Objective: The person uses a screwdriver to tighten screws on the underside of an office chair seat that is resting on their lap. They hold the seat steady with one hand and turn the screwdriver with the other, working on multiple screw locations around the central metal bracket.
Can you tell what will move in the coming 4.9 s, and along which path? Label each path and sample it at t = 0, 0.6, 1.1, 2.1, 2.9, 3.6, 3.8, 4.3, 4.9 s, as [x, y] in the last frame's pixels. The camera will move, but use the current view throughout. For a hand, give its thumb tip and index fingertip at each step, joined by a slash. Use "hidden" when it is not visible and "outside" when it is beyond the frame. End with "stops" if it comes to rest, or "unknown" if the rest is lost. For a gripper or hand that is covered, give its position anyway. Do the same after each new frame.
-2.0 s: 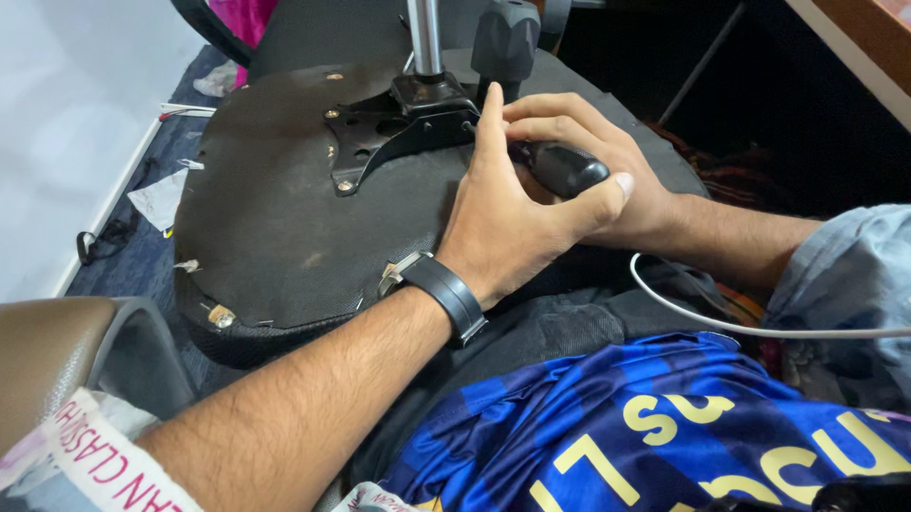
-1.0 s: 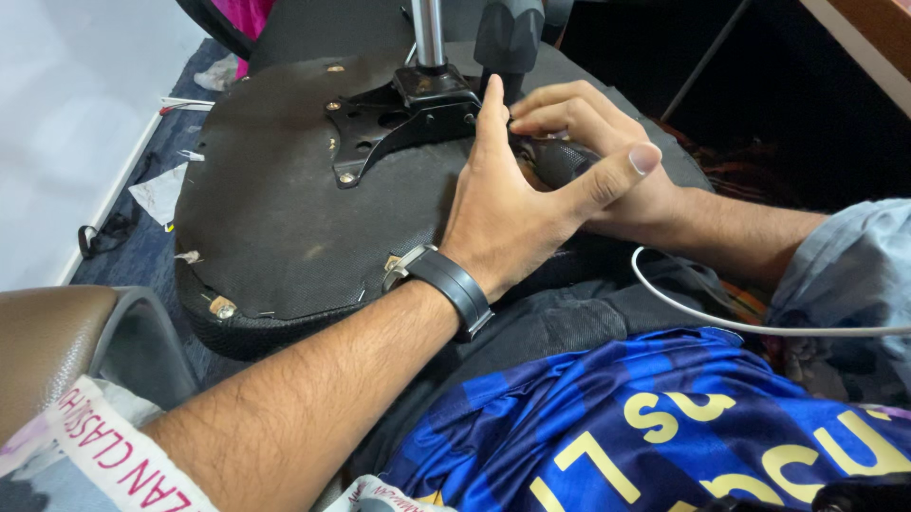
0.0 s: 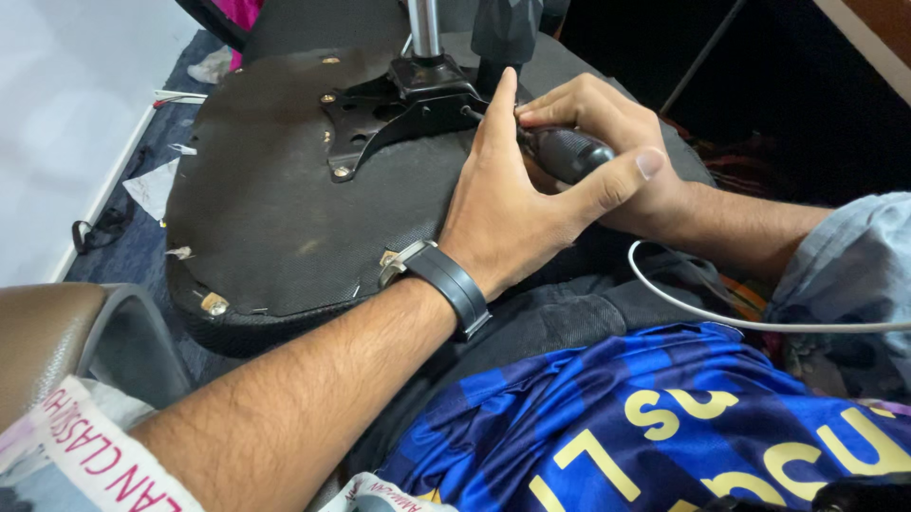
black-handled screwdriver: [555, 148] [554, 145] [563, 145] [549, 134] [556, 142] [553, 128] [550, 132] [555, 138] [557, 135]
left hand: [642, 185]/[504, 72] [639, 175]/[497, 70] [649, 184]/[503, 65] [624, 154]/[476, 73] [640, 169]/[487, 68] [629, 154]/[491, 73] [625, 161]/[487, 68] [638, 158]/[491, 67] [628, 172]/[485, 68]
right hand: [522, 166]/[533, 119] [516, 165]/[532, 114] [519, 163]/[541, 113] [531, 178]/[528, 105] [522, 172]/[517, 118] [524, 164]/[528, 105] [518, 163]/[525, 106] [516, 157]/[532, 109] [537, 189]/[530, 112]

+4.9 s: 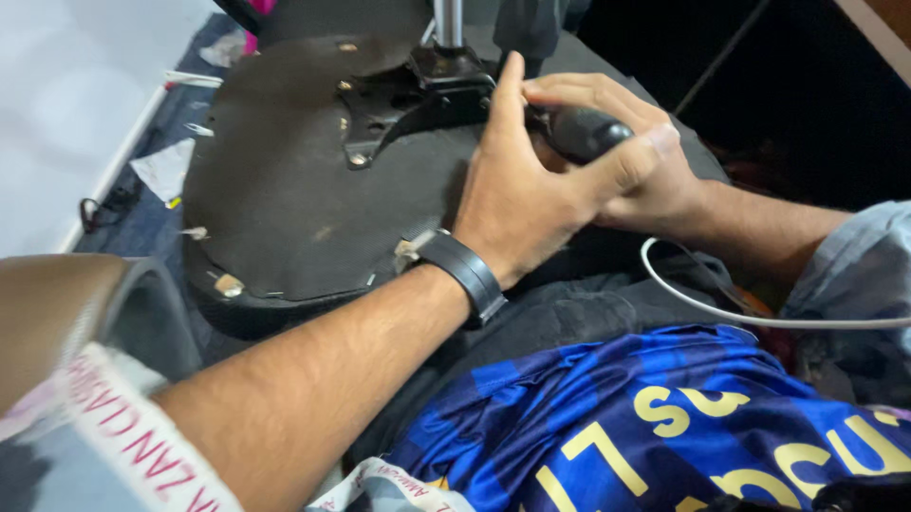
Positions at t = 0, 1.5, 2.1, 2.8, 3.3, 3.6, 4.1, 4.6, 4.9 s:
black-handled screwdriver: [572, 128] [587, 133] [575, 146] [567, 125] [569, 135] [567, 134] [572, 125] [570, 123] [566, 121]
left hand: [645, 166]/[502, 58] [661, 183]/[520, 66] [666, 198]/[531, 69] [664, 151]/[502, 65] [653, 169]/[508, 56] [654, 159]/[511, 57] [668, 151]/[506, 57] [649, 152]/[509, 63] [644, 143]/[510, 61]
right hand: [549, 182]/[546, 103] [534, 152]/[564, 101] [549, 167]/[549, 113] [537, 162]/[542, 103] [529, 160]/[535, 106] [525, 166]/[519, 109] [541, 175]/[539, 95] [533, 158]/[531, 98] [537, 160]/[534, 90]

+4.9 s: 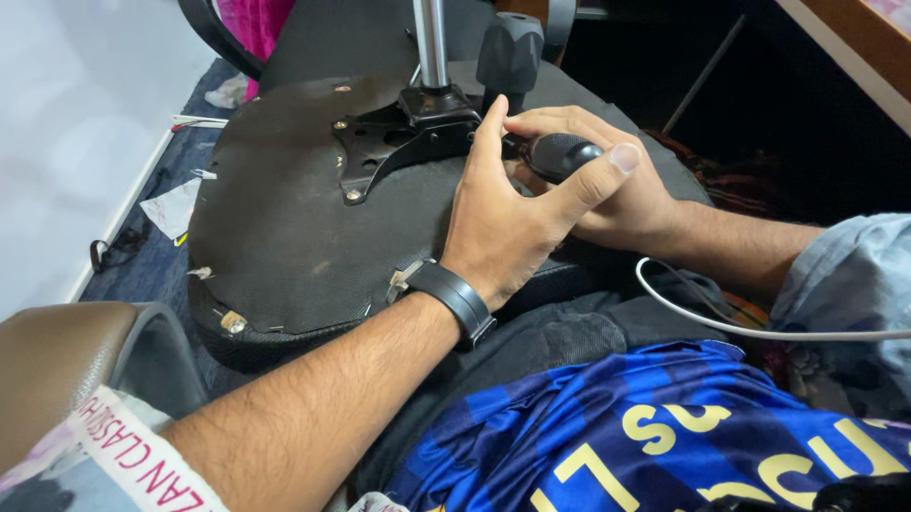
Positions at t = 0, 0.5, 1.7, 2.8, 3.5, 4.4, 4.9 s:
black-handled screwdriver: [549, 154] [548, 154] [562, 175] [571, 166] [583, 148] [572, 172] [564, 178]
left hand: [618, 174]/[496, 101] [621, 165]/[490, 106] [498, 149]/[496, 136] [493, 142]/[487, 136] [496, 143]/[487, 136] [495, 147]/[482, 130] [497, 146]/[474, 117]
right hand: [526, 190]/[519, 127] [526, 190]/[521, 128] [531, 188]/[520, 151] [523, 181]/[545, 149] [539, 155]/[548, 121] [538, 187]/[550, 163] [536, 201]/[551, 167]

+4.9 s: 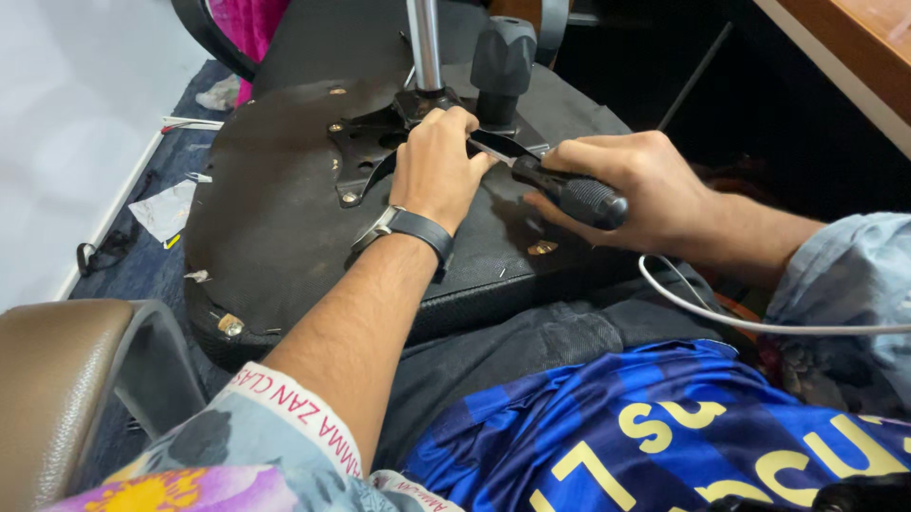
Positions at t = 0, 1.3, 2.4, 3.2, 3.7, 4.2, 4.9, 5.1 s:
black-handled screwdriver: [561, 185] [574, 177] [565, 186] [568, 171] [571, 182] [584, 158] [612, 79] [614, 80]
left hand: [495, 153]/[472, 123] [490, 152]/[477, 134] [486, 155]/[470, 142] [486, 152]/[464, 142] [490, 152]/[462, 142] [503, 153]/[476, 144] [521, 126]/[500, 126] [499, 123]/[497, 116]
right hand: [534, 207]/[548, 174] [546, 149]/[550, 188] [535, 163]/[550, 212] [557, 148]/[537, 180] [553, 157]/[548, 181] [596, 123]/[569, 147] [572, 103]/[572, 92] [673, 35]/[634, 39]

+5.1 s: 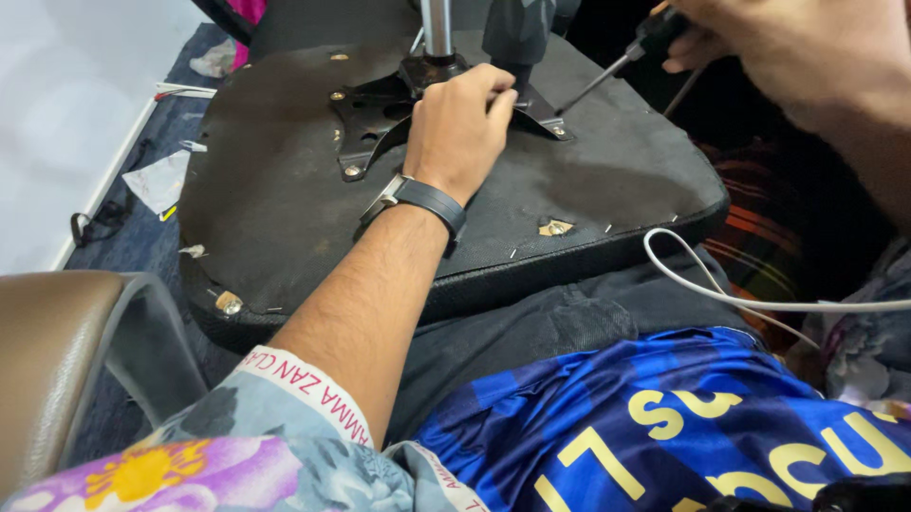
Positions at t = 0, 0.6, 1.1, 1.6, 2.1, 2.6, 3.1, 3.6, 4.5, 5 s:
black-handled screwdriver: [641, 44] [643, 50] [617, 34] [603, 38] [616, 21] [622, 29] [624, 27] [641, 9] [645, 50] [643, 71]
left hand: [512, 89]/[510, 81] [549, 121]/[568, 96] [571, 120]/[567, 111] [572, 116]/[564, 109] [575, 112]/[572, 107] [583, 112]/[562, 112] [587, 116]/[568, 106] [587, 115]/[568, 110] [587, 116]/[581, 110] [590, 116]/[583, 112]
right hand: outside outside/[651, 6] outside/[631, 6] [615, 9]/outside [586, 66]/[580, 62] [582, 66]/[594, 80] [582, 70]/[606, 38] [610, 30]/outside [684, 19]/outside [678, 68]/[662, 35]

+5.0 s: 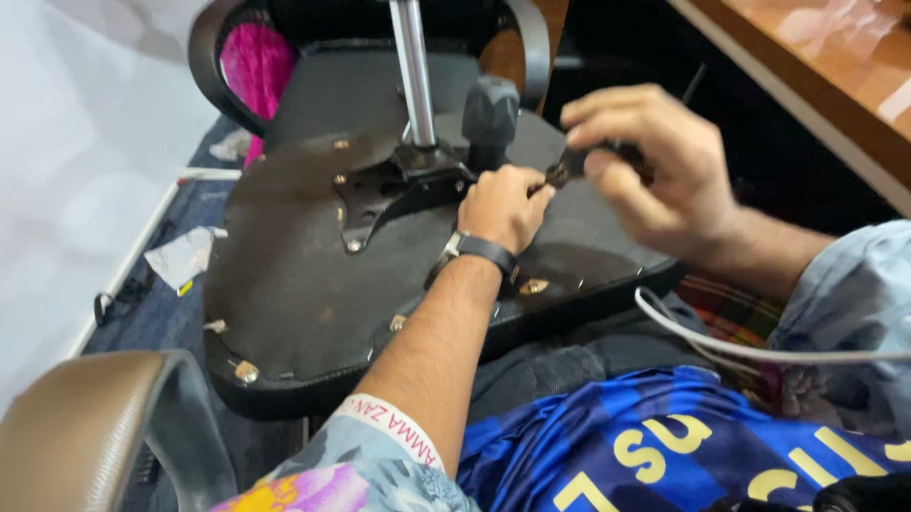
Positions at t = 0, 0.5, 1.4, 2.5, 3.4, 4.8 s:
black-handled screwdriver: [576, 162] [601, 112] [572, 81] [596, 96] [602, 98] [580, 97]
left hand: [554, 188]/[549, 183] [535, 192]/[542, 170] [550, 178]/[538, 175] [562, 163]/[560, 156] [572, 166]/[562, 154] [552, 170]/[551, 159]
right hand: [604, 158]/[585, 138] [646, 65]/[642, 33] [596, 61]/outside [579, 83]/[617, 31] [588, 80]/[621, 28] [585, 78]/[600, 26]

